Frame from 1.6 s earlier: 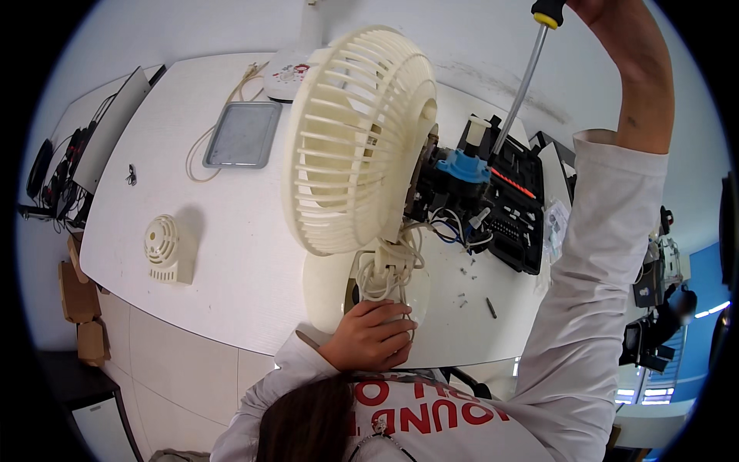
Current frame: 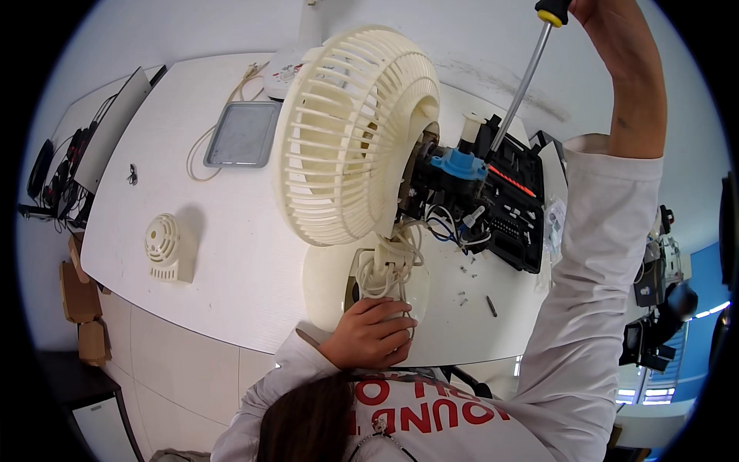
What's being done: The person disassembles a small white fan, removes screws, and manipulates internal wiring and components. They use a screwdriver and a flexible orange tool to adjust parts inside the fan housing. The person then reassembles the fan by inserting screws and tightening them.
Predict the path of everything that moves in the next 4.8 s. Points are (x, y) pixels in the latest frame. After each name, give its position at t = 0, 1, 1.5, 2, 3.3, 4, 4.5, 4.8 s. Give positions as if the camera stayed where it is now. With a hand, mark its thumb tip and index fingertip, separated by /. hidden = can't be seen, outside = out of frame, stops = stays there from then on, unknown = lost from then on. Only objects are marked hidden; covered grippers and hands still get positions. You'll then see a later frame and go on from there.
small white desk fan: hidden (375, 183) hidden hidden (368, 202) (364, 206) stops
black and yellow screwdriver: (533, 62) (535, 60) (531, 61) (535, 64) (557, 231) (520, 257) stops
small metal screw: hidden hidden hidden hidden (484, 281) (459, 273) (456, 271) (462, 273)

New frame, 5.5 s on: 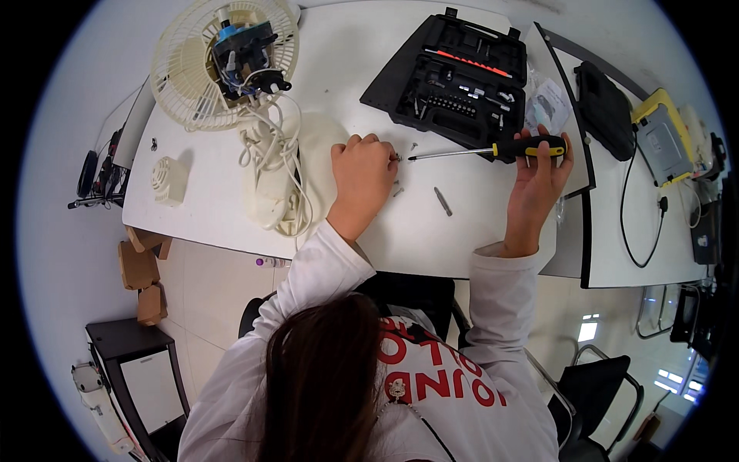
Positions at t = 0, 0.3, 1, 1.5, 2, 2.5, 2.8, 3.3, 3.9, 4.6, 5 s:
black and yellow screwdriver: (490, 150) (491, 152) (492, 151) (497, 151) (511, 153) (520, 151) (521, 151) (545, 166) (532, 175) (542, 230) (534, 231)
left hand: (387, 162)/(388, 160) (387, 161)/(387, 159) (395, 161)/(393, 155) (411, 161)/(411, 154) (427, 179)/(428, 176) (376, 182)/(374, 165) (260, 131)/(248, 110) (286, 127)/(272, 109) (292, 136)/(278, 120) (267, 147)/(256, 131) (264, 148)/(253, 132)
right hand: (545, 139)/(562, 134) (546, 141)/(563, 135) (550, 144)/(565, 138) (555, 146)/(568, 141) (568, 159)/(573, 151) (571, 159)/(572, 149) (578, 156)/(580, 143) (622, 203)/(620, 179) (622, 208)/(640, 195) (570, 273)/(586, 275) (545, 274)/(565, 268)

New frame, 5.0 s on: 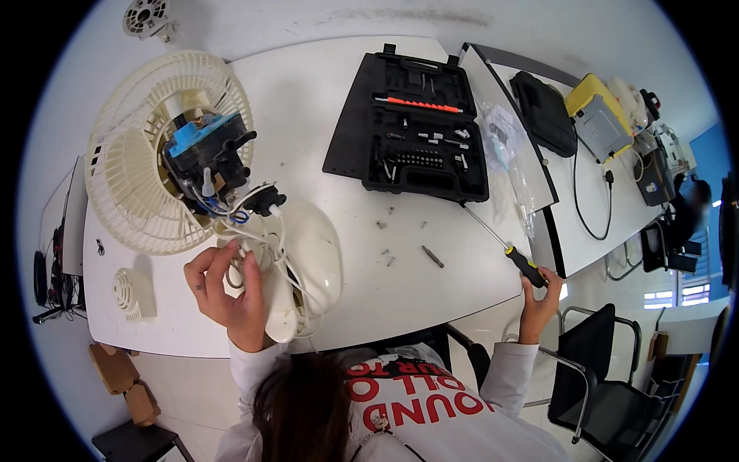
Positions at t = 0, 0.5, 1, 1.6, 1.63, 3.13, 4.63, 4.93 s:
small silver socket bit: hidden hidden hidden (426, 141) (426, 140) (203, 191) (210, 168) (204, 181)
left hand: (245, 254)/(230, 242) (245, 259)/(238, 250) (247, 260)/(239, 252) (251, 266)/(242, 258) (252, 266)/(243, 259) (174, 238)/(162, 228) (171, 240)/(167, 234) (172, 234)/(167, 228)
right hand: (525, 279)/(542, 270) (523, 272)/(530, 252) (504, 226)/(505, 212) (432, 142)/(430, 134) (432, 141)/(430, 133) (230, 193)/(206, 182) (223, 173)/(218, 163) (218, 186)/(211, 171)

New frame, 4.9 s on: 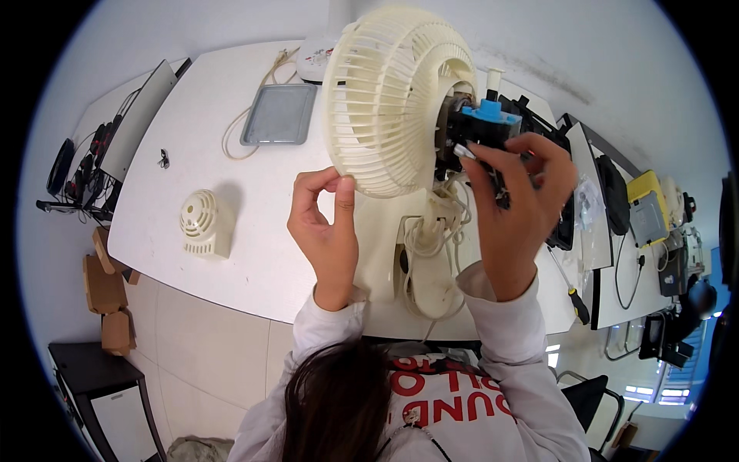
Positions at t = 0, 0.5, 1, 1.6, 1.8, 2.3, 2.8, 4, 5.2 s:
small white desk fan: (413, 159) (416, 156) (403, 155) (396, 159) (397, 159) (398, 160) (397, 161) (395, 156) (407, 156)
small silver socket bit: (463, 152) (532, 179) (501, 112) (468, 142) (469, 139) (469, 140) (463, 138) (458, 138) (542, 181)
left hand: (350, 178)/(340, 170) (332, 154)/(330, 146) (313, 152)/(315, 144) (304, 153)/(309, 148) (306, 152)/(312, 145) (304, 152)/(312, 148) (304, 152)/(311, 151) (296, 159)/(301, 151) (306, 158)/(308, 156)
right hand: (472, 164)/(488, 151) (533, 185)/(541, 171) (511, 118)/(507, 109) (472, 155)/(479, 145) (472, 152)/(481, 144) (469, 150)/(480, 143) (464, 151)/(479, 142) (464, 157)/(470, 146) (542, 177)/(546, 177)

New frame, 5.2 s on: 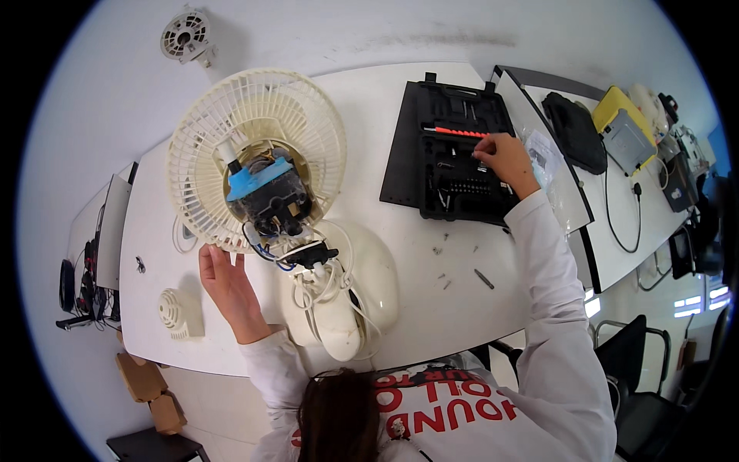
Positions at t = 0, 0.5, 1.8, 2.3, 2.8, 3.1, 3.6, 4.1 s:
orange flexible extension shaft: (461, 133) (458, 132) (367, 384) (356, 383) (357, 404) (336, 409) (298, 410) (286, 401)
left hand: (212, 249)/(215, 245) (212, 249)/(215, 244) (311, 342)/(320, 312) (259, 335)/(276, 317) (254, 350)/(274, 341) (243, 352)/(275, 363) (202, 359)/(230, 375) (189, 357)/(213, 368)
right hand: (473, 153)/(479, 150) (481, 142)/(481, 131) (445, 310)/(454, 283) (445, 338)/(439, 322) (444, 349)/(431, 335) (408, 367)/(414, 363) (370, 389)/(382, 393) (362, 389)/(371, 391)

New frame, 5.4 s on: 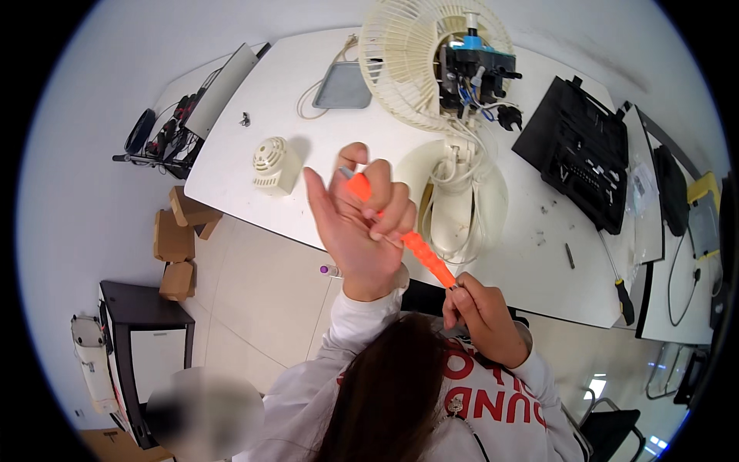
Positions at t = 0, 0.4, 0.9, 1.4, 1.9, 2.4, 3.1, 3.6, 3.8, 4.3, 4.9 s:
orange flexible extension shaft: (406, 237) (418, 239) (481, 262) (404, 225) (419, 216) (346, 185) (420, 206) (439, 216) (498, 203) (521, 211) (568, 197)
left hand: (310, 169)/(367, 160) (336, 173)/(391, 181) (467, 280)/(492, 264) (337, 176)/(377, 172) (367, 169)/(401, 160) (311, 153)/(325, 159) (406, 178)/(400, 185) (420, 186)/(431, 176) (465, 212)/(506, 216) (480, 197)/(486, 174) (494, 170)/(490, 148)
right hand: (455, 290)/(450, 302) (452, 292)/(444, 302) (436, 303)/(435, 302) (447, 290)/(448, 304) (463, 280)/(459, 298) (445, 284)/(444, 283) (424, 236)/(445, 232) (437, 228)/(452, 205) (499, 193)/(512, 172) (514, 214)/(518, 183) (579, 240)/(588, 211)

